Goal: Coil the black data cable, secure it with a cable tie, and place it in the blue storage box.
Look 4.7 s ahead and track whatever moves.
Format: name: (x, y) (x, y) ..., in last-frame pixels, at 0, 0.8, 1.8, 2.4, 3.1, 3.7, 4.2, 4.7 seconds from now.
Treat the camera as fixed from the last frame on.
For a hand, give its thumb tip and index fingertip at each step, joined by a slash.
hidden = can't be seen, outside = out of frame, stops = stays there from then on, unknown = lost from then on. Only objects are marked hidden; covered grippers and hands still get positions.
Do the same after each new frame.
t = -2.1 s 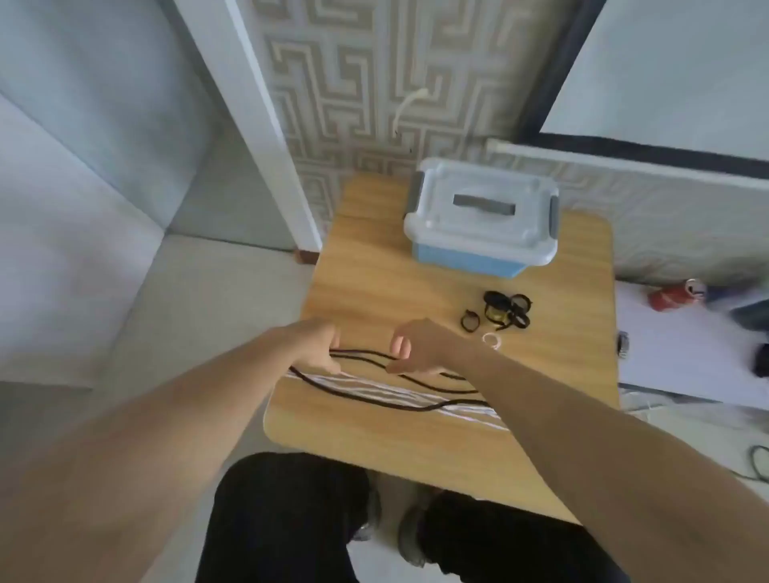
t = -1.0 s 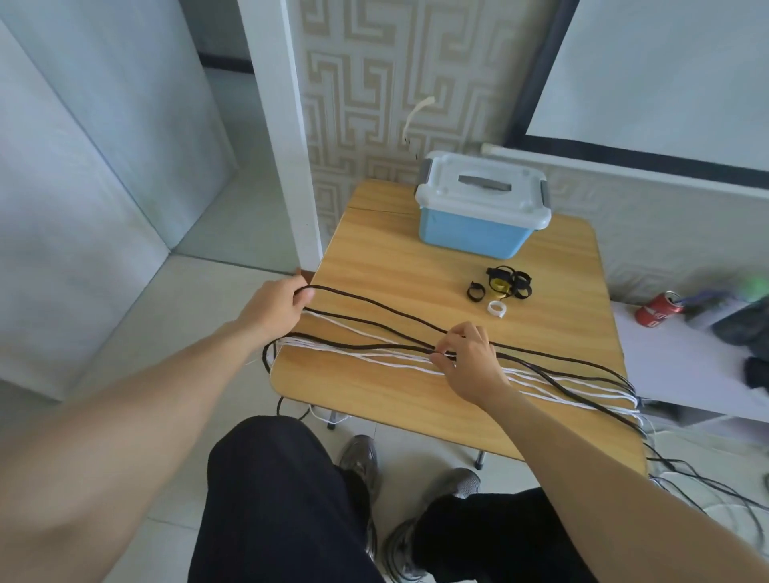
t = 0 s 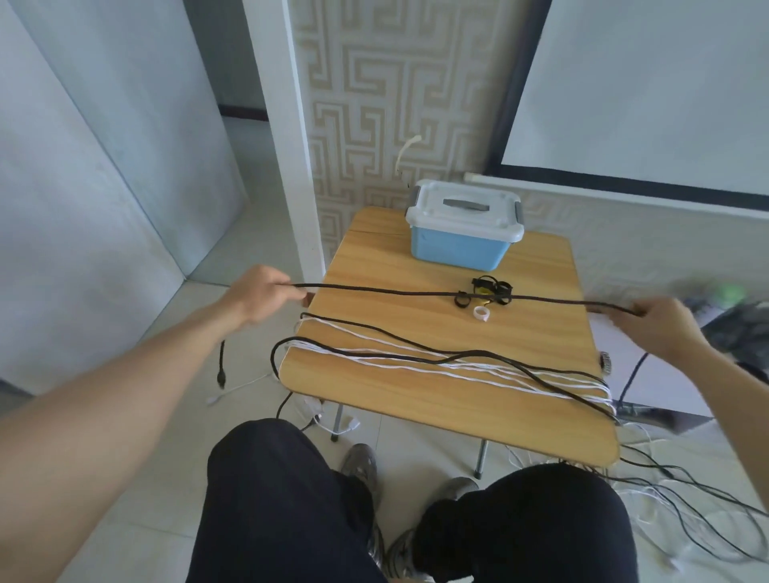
black data cable: (445, 293) (552, 374) (485, 405) (454, 419) (481, 396) (504, 338) (577, 377) (621, 366)
left hand: (305, 292)/(278, 303) (387, 326)/(392, 343) (391, 418)/(417, 451) (367, 388)/(392, 368) (381, 378)/(392, 356) (394, 365)/(408, 349) (399, 369)/(411, 368) (384, 369)/(390, 361)
right hand: (606, 310)/(629, 335) (740, 376)/outside (529, 427)/(519, 440) (512, 480)/(503, 466) (597, 480)/(606, 478) (602, 396)/(637, 350) (763, 406)/outside outside

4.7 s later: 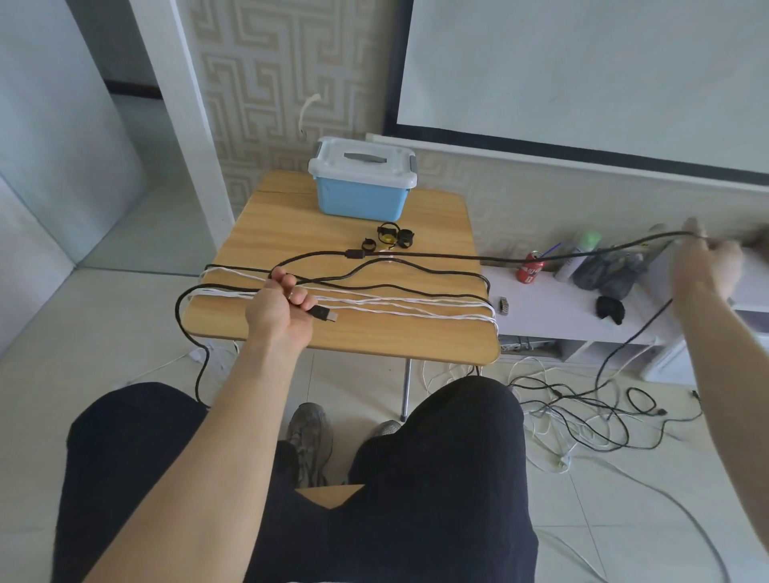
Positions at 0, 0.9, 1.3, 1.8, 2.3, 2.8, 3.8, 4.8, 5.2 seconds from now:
black data cable: (481, 258) (355, 330) (332, 380) (358, 360) (361, 356) (352, 389) (346, 328) (347, 369) (337, 340)
left hand: (282, 288)/(285, 274) (293, 300)/(325, 290) (307, 316)/(316, 309) (371, 364)/(362, 396) (353, 344)/(358, 385) (363, 344)/(374, 362) (308, 309)/(312, 348) (348, 351)/(360, 381) (296, 320)/(293, 337)
right hand: (697, 225)/(690, 244) (382, 345)/(370, 357) (347, 397)/(340, 400) (351, 399)/(378, 393) (387, 355)/(387, 359) (373, 373)/(377, 386) (402, 309)/(414, 342) (357, 362)/(368, 357) (394, 344)/(394, 381)

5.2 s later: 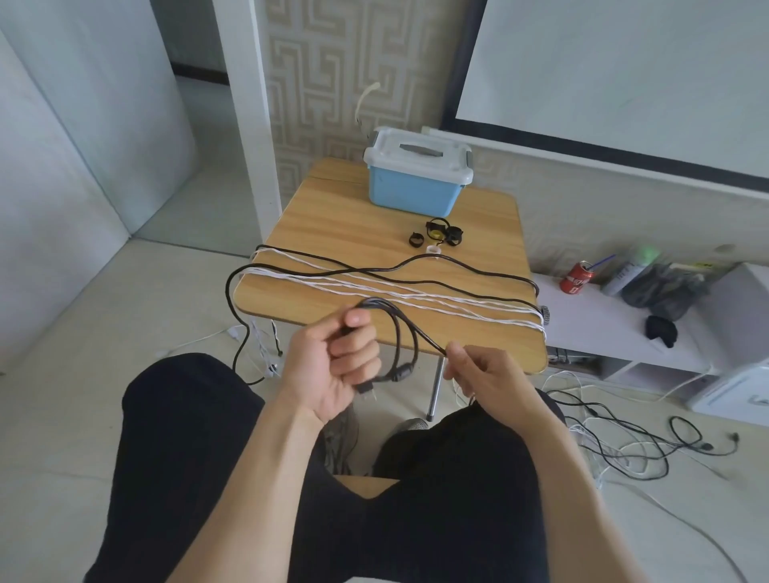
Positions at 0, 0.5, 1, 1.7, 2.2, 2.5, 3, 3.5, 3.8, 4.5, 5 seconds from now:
black data cable: (394, 332) (368, 329) (397, 376) (394, 348) (428, 349) (391, 342) (413, 357) (381, 335) (382, 342) (434, 366) (400, 333)
left hand: (356, 307)/(356, 324) (320, 293)/(332, 304) (409, 369)/(408, 392) (366, 320)/(356, 350) (412, 328)/(403, 358) (375, 318)/(370, 346) (402, 326)/(404, 363) (348, 301)/(359, 305) (377, 310)/(394, 326) (426, 329)/(416, 363) (373, 297)/(380, 323)
right hand: (451, 342)/(444, 380) (427, 382)/(419, 381) (414, 390)/(399, 390) (517, 348)/(523, 351) (644, 324)/(639, 331) (633, 431)/(643, 417) (436, 362)/(429, 363) (455, 376)/(447, 392) (420, 419)/(444, 447) (468, 363)/(481, 381) (511, 369)/(516, 363)

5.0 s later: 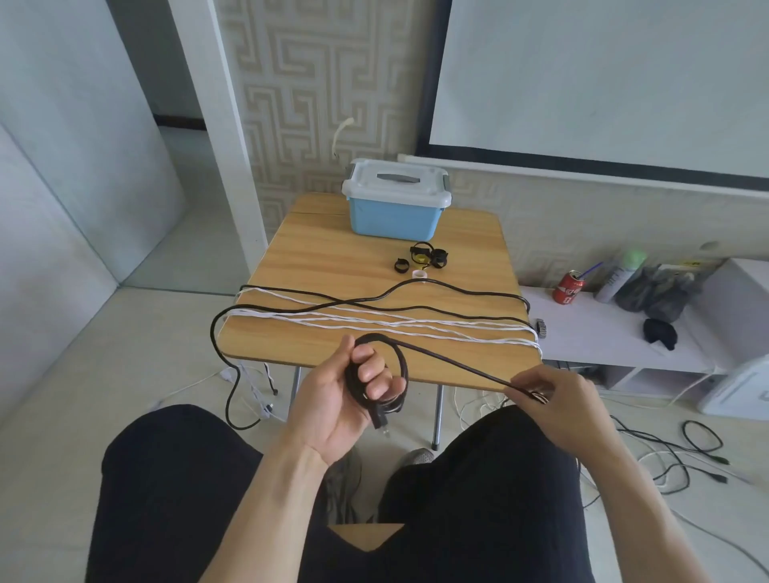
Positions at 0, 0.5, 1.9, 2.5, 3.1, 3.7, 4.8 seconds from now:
black data cable: (387, 367) (343, 358) (332, 362) (336, 364) (323, 369) (407, 387) (397, 457)
left hand: (353, 332)/(361, 360) (294, 332)/(309, 349) (282, 341)/(296, 357) (285, 341)/(300, 357) (272, 348)/(279, 365) (380, 342)/(367, 375) (427, 419)/(430, 452)
right hand: (507, 392)/(512, 386) (553, 413)/(559, 401) (578, 409)/(586, 408) (597, 372)/(602, 395) (599, 361)/(603, 381) (469, 357)/(464, 324) (407, 430)/(425, 417)

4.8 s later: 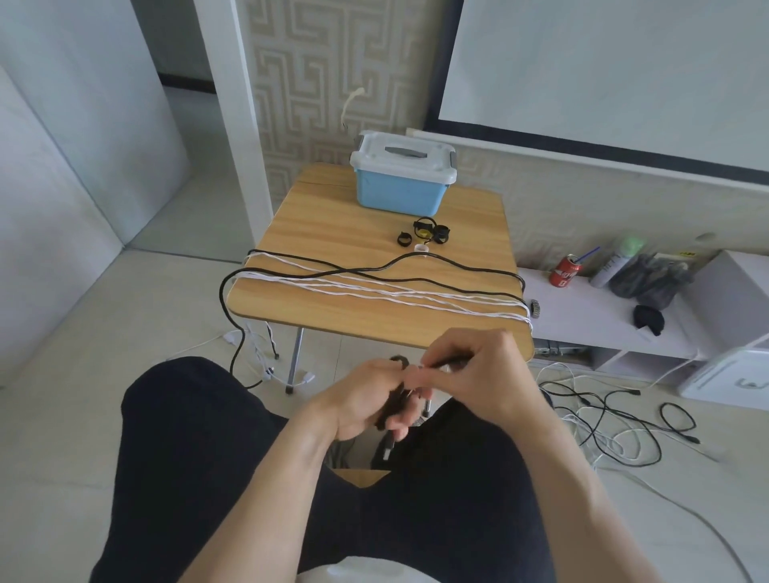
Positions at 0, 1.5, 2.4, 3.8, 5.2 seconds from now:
black data cable: (394, 403) (401, 385) (381, 397) (380, 407) (404, 418)
left hand: (422, 374)/(423, 401) (382, 346)/(387, 359) (405, 390)/(409, 398) (399, 377)/(396, 397) (416, 373)/(402, 414)
right hand: (404, 379)/(421, 369) (410, 351)/(401, 375) (391, 405)/(387, 391) (426, 383)/(432, 370) (423, 383)/(438, 383)

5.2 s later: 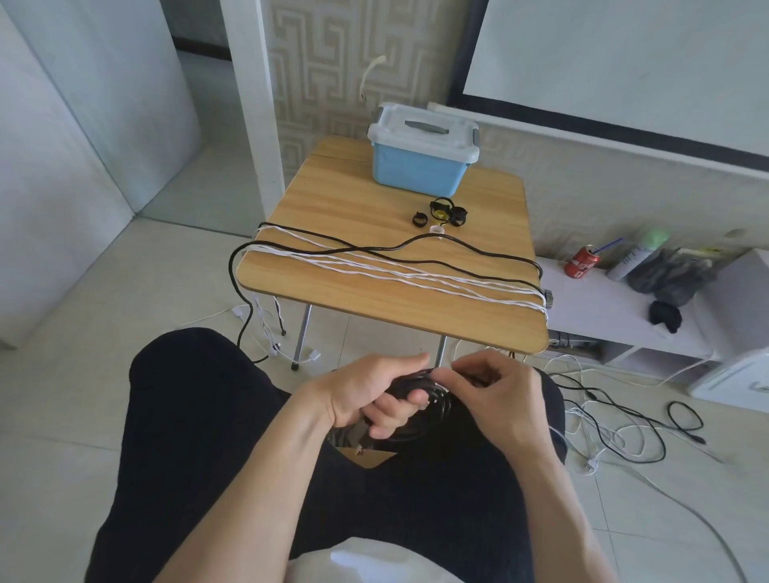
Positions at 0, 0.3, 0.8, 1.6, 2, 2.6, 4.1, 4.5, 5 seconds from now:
black data cable: (415, 403) (379, 328) (397, 408) (355, 345) (418, 384) (365, 341) (406, 368) (394, 373) (383, 332)
left hand: (429, 357)/(413, 399) (345, 288)/(361, 309) (439, 365)/(425, 404) (378, 313)/(378, 341) (424, 330)/(424, 385) (330, 305)/(352, 312) (376, 312)/(415, 353) (367, 328)/(394, 356) (354, 272)/(386, 327)
right hand: (436, 368)/(451, 369) (446, 391)/(451, 424) (424, 397)/(421, 392) (405, 414)/(412, 440) (438, 343)/(445, 374) (397, 428)/(400, 448) (419, 340)/(405, 362) (422, 330)/(404, 362) (399, 285)/(382, 325)

